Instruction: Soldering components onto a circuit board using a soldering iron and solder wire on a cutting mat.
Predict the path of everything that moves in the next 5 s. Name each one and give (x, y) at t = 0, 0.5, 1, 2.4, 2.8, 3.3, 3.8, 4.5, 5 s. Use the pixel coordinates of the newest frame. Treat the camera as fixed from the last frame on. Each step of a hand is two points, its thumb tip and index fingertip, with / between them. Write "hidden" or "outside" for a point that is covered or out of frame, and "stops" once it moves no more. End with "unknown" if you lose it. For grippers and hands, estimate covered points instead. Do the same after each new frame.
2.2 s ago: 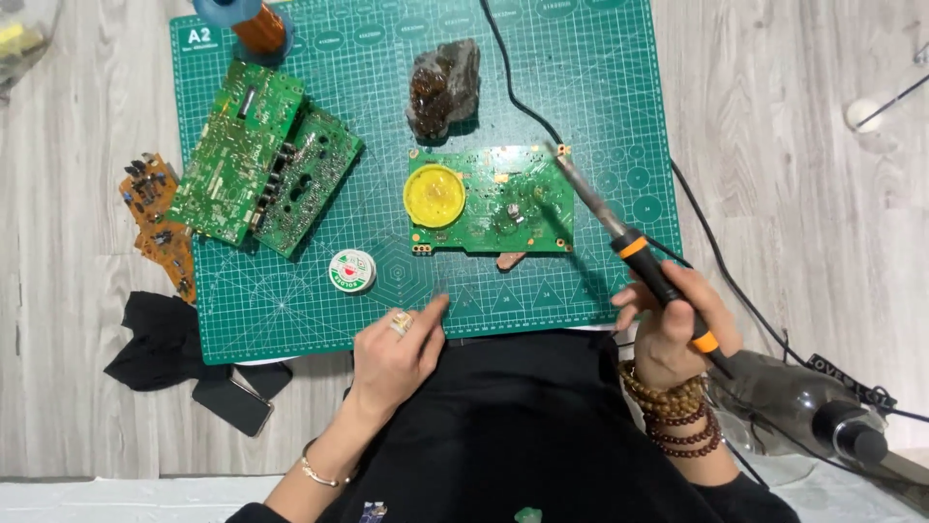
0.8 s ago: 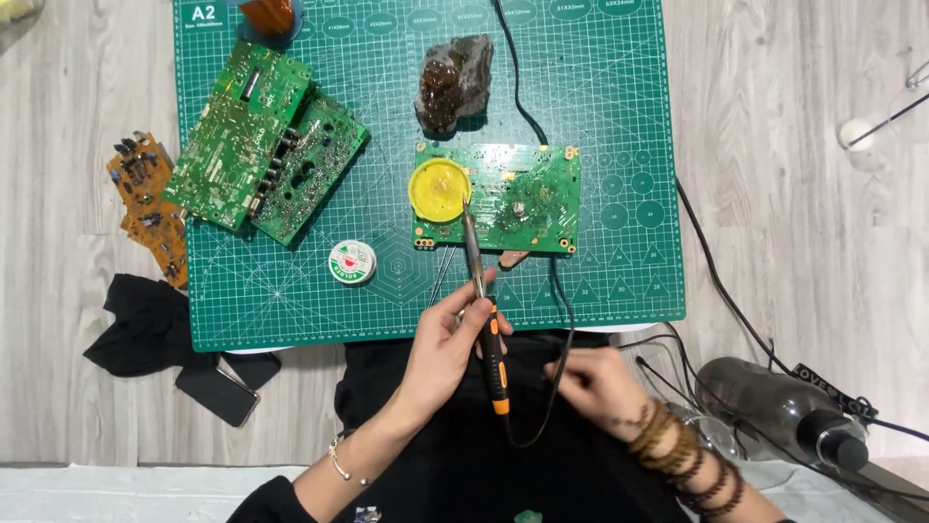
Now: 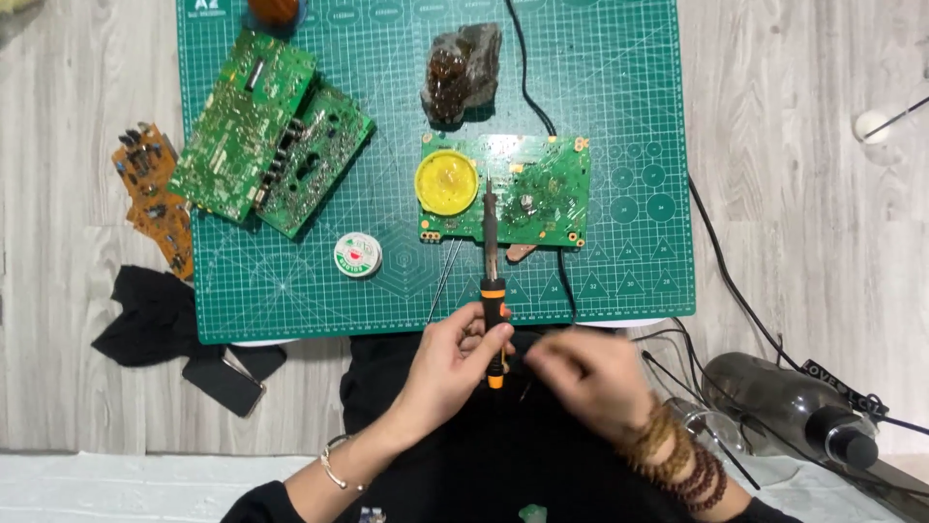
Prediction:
black and orange soldering iron: (493, 293) (499, 309) (495, 304) (485, 305) (489, 306) (483, 304) (490, 308) stops
left hand: (504, 333)/(510, 321) (507, 345)/(504, 326) (493, 337)/(492, 313) (479, 337)/(480, 313) (485, 336)/(485, 314) (479, 336)/(477, 313) (484, 343)/(484, 320) (485, 340)/(490, 324) (483, 346)/(486, 330)
right hand: (535, 358)/(538, 354) (572, 264)/(601, 222) (577, 260)/(598, 226) (590, 248)/(600, 225) stops

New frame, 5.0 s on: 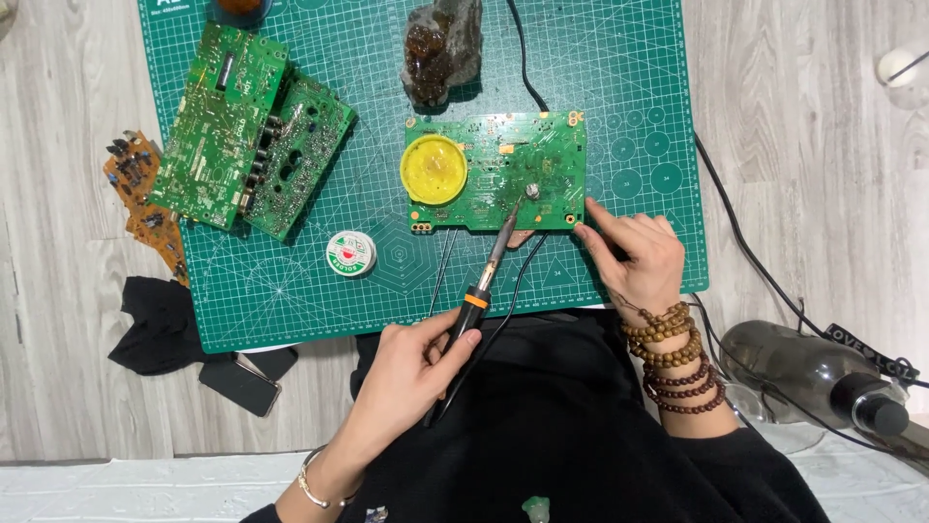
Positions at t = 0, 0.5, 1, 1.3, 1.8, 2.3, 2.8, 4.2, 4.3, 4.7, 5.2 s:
black and orange soldering iron: (476, 302) (479, 299) (477, 301) (481, 299) (484, 304) (483, 303) (495, 315) (708, 226) (706, 231) (710, 221) (696, 218)
thin metal tweezers: (441, 272) (441, 272) (441, 272) (441, 272) (441, 272) (441, 272) (441, 272) (441, 272) (441, 272) (437, 274) (502, 200)
left hand: (471, 338)/(475, 319) (476, 333)/(479, 316) (474, 335)/(477, 316) (477, 332)/(481, 315) (481, 339)/(483, 317) (480, 339)/(480, 317) (490, 353)/(491, 327) (521, 341)/(519, 320) (463, 303)/(429, 273) (425, 300)/(419, 290) (476, 209)/(482, 194)
right hand: (577, 227)/(585, 203) (576, 227)/(585, 202) (576, 229)/(584, 204) (575, 228)/(584, 203) (578, 226)/(587, 202) (579, 226)/(587, 202) (577, 226)/(585, 202) (784, 303)/(749, 222) (802, 286)/(743, 228) (800, 246)/(737, 217) (784, 239)/(726, 218)

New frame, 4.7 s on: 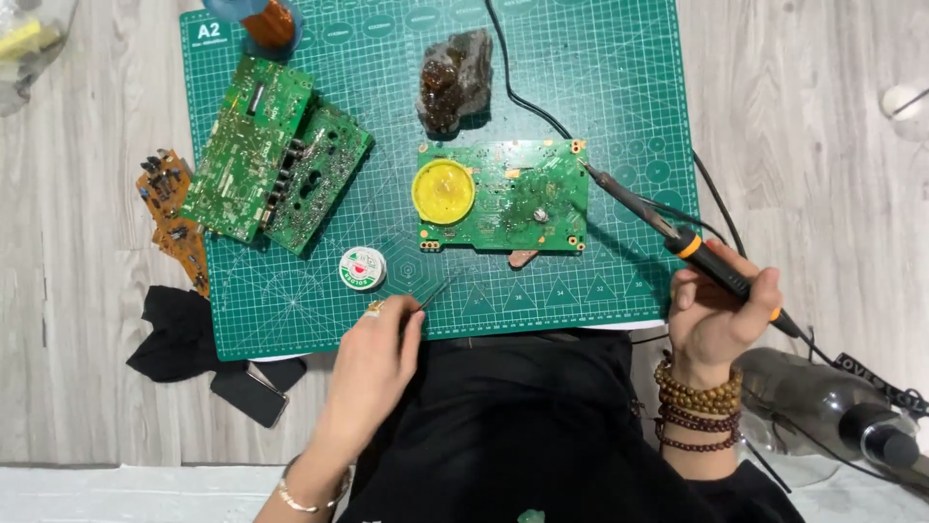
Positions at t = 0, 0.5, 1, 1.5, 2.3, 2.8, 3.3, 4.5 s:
black and orange soldering iron: (692, 248) (680, 246) (680, 246) (678, 246) (677, 246) (673, 245) (671, 248) (666, 270)
thin metal tweezers: (431, 295) (492, 224) (492, 216) (498, 196) (483, 193) (481, 210) (481, 203) (493, 212)
small silver component: (540, 215) (540, 215) (540, 215) (530, 220) (513, 219) (511, 218) (506, 220) (520, 215)
left hand: (418, 318)/(413, 309) (466, 232)/(472, 218) (467, 200)/(479, 191) (467, 191)/(491, 172) (454, 189)/(469, 171) (465, 196)/(458, 193) (454, 191)/(460, 186) (474, 198)/(470, 193)
right hand: (779, 273)/(718, 245) (764, 267)/(708, 246) (767, 266)/(707, 244) (764, 264)/(706, 245) (764, 263)/(703, 242) (760, 265)/(701, 243) (760, 266)/(699, 245) (737, 282)/(697, 267)

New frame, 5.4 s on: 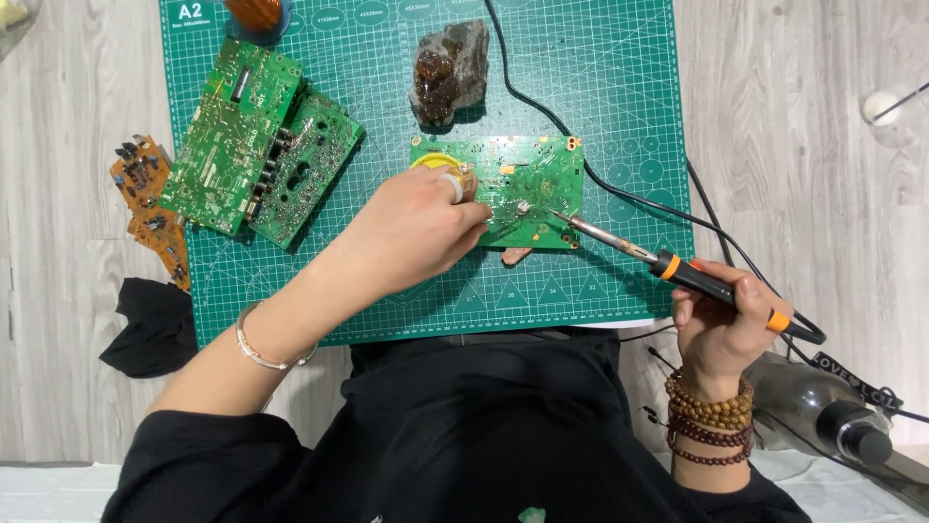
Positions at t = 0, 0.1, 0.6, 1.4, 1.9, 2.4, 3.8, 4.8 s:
black and orange soldering iron: (672, 267) (671, 267) (669, 269) (625, 279) (618, 280) (620, 289) (608, 296) (608, 296)
thin metal tweezers: (493, 228) (494, 227) (502, 204) (499, 214) (501, 209) (502, 205) (498, 193) (499, 215)
small silver component: (523, 208) (522, 208) (521, 201) (528, 195) (531, 192) (530, 190) (525, 192) (526, 198)
left hand: (478, 222)/(465, 220) (477, 224)/(469, 217) (489, 205)/(481, 200) (481, 212)/(489, 204) (485, 208)/(491, 200) (484, 212)/(489, 202) (474, 203)/(480, 196) (480, 219)/(483, 211)
right hand: (749, 281)/(704, 266) (748, 281)/(703, 266) (748, 281)/(700, 266) (671, 298)/(640, 275) (657, 302)/(633, 279) (659, 316)/(636, 290) (643, 324)/(623, 294) (642, 325)/(623, 295)

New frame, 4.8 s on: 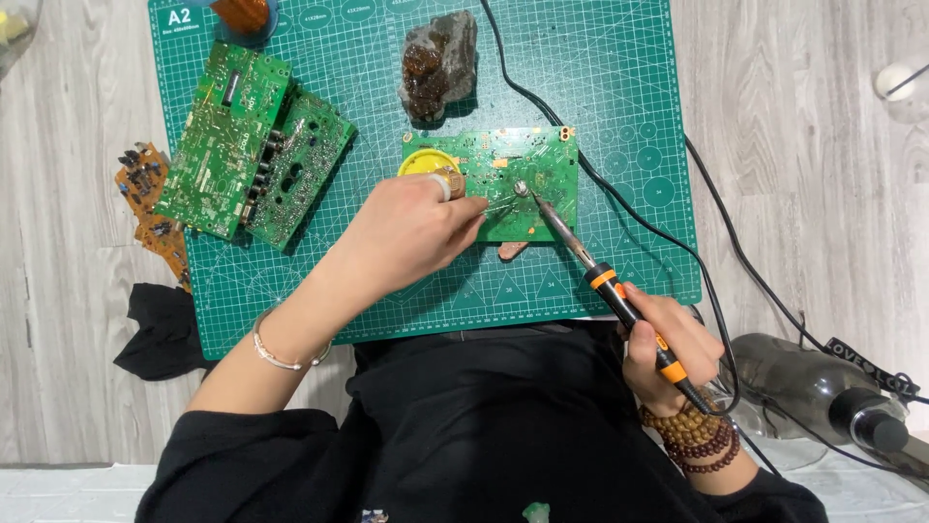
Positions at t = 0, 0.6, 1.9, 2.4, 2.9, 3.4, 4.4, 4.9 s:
thin metal tweezers: (493, 206) (501, 191) (516, 179) (515, 178) hidden hidden hidden hidden
left hand: (473, 211)/(478, 202) (478, 190)/(477, 192) (492, 159)/(471, 171) (493, 158)/(470, 173) (502, 161)/(476, 172) (507, 164)/(476, 171) (501, 162)/(501, 174) (498, 163)/(482, 169)

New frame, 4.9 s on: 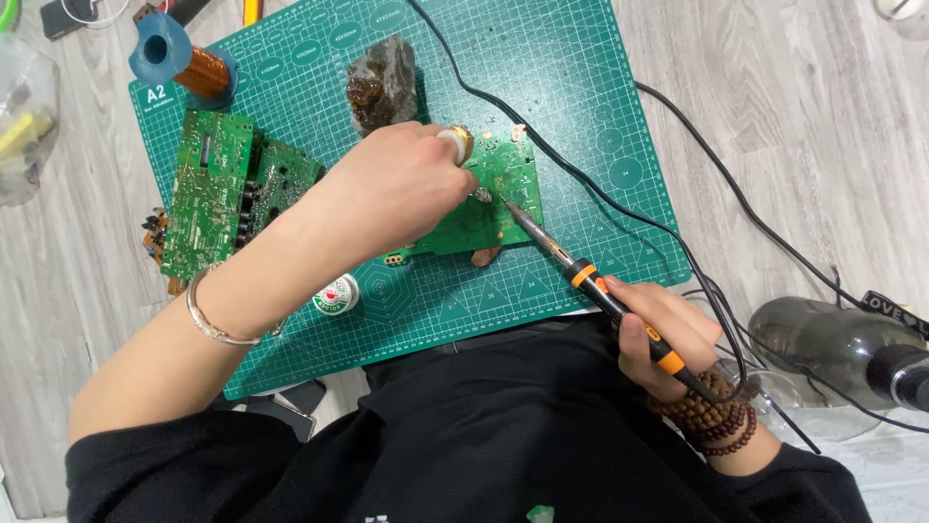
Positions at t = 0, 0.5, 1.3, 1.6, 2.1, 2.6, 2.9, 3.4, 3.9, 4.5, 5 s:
black and orange soldering iron: (592, 283) (587, 290) (562, 292) (562, 294) (563, 293) (555, 290) (560, 293) (568, 293) (571, 291) (566, 289) (558, 293)
right hand: (621, 311)/(612, 283) (628, 313)/(602, 289) (586, 323)/(573, 295) (591, 326)/(576, 298) (596, 324)/(577, 295) (585, 317)/(568, 292) (593, 327)/(575, 300) (603, 320)/(583, 296) (609, 313)/(586, 292) (597, 320)/(580, 295) (588, 331)/(575, 303)

